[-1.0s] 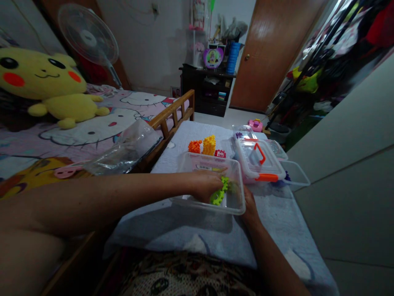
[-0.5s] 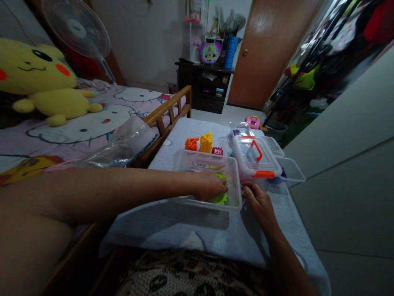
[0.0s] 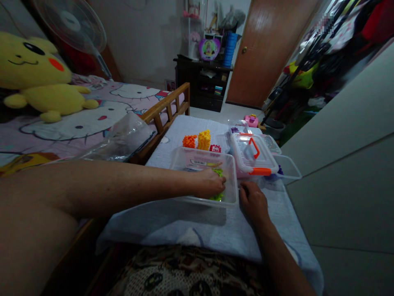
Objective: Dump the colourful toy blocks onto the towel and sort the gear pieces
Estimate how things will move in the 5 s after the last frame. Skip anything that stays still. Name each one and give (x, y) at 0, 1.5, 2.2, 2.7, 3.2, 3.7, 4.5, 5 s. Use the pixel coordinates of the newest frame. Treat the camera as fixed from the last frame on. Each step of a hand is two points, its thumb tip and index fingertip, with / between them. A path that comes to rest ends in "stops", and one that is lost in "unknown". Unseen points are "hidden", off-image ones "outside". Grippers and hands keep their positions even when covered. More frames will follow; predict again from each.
stack of dark orange gear pieces: (190, 140) (190, 140) (190, 140) (190, 139) (188, 130) hidden hidden hidden
left hand: (213, 195)/(217, 194) (204, 173)/(203, 178) (191, 152)/(194, 135) (190, 150)/(191, 141) (185, 140)/(190, 131) unknown

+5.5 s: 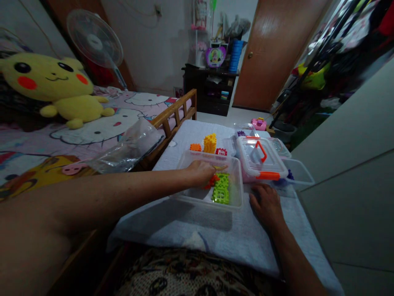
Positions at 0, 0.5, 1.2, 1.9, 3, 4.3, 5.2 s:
left hand: (213, 183)/(220, 170) (213, 178)/(226, 167) (212, 178)/(222, 175) (194, 133)/(197, 131) (195, 154)/(192, 149) unknown

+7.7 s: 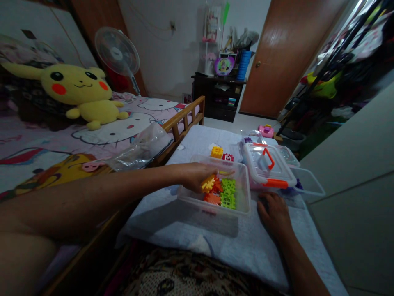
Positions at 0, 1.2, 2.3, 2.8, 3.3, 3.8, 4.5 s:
left hand: (204, 192)/(224, 176) (208, 192)/(216, 181) (207, 183)/(211, 182) (205, 188)/(207, 182) (211, 188)/(212, 192) (206, 168)/(214, 171) (212, 159)/(222, 147)

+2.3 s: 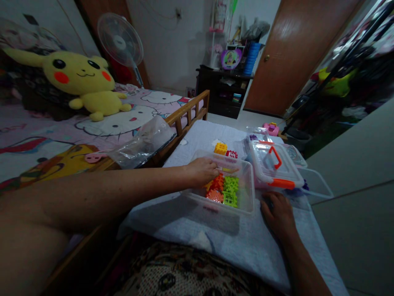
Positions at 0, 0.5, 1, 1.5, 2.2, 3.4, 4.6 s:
stack of yellow gear pieces: (208, 186) (206, 187) (205, 182) (203, 178) stops
stack of yellow gear pieces: (220, 147) (220, 147) (220, 147) (220, 147) (220, 147) (223, 146) (202, 190)
left hand: (210, 180)/(214, 179) (207, 184)/(210, 179) (213, 185)/(214, 189) (210, 164)/(218, 168) (215, 155)/(226, 144) (217, 154)/(222, 146) (194, 191)/(204, 191)

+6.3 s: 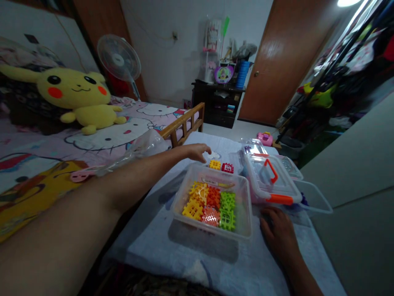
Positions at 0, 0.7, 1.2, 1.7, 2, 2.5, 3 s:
short stack of yellow gear pieces: (215, 165) (215, 165) (204, 143) (203, 193) (203, 194) (202, 196) (200, 205)
left hand: (203, 162)/(210, 155) (212, 170)/(213, 167) (204, 153)/(205, 142) (197, 201)/(202, 187) (197, 198)/(200, 188) (198, 197)/(199, 191) (195, 206)/(198, 198)

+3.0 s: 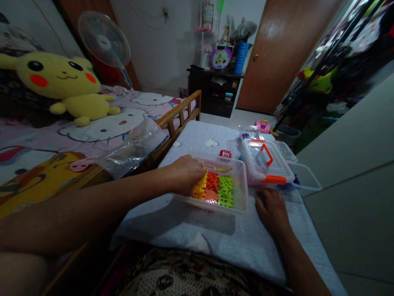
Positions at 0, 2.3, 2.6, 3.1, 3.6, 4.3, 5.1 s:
short stack of yellow gear pieces: (199, 187) (192, 184) stops
red window gear piece: (225, 154) hidden (234, 132) (221, 188) (218, 186) (215, 183) (215, 183)
right hand: (258, 198)/(257, 193) (259, 198)/(257, 193) (259, 198)/(257, 193) (259, 198)/(257, 193) (258, 197)/(257, 193) (268, 197)/(264, 196) (301, 170)/(297, 171)

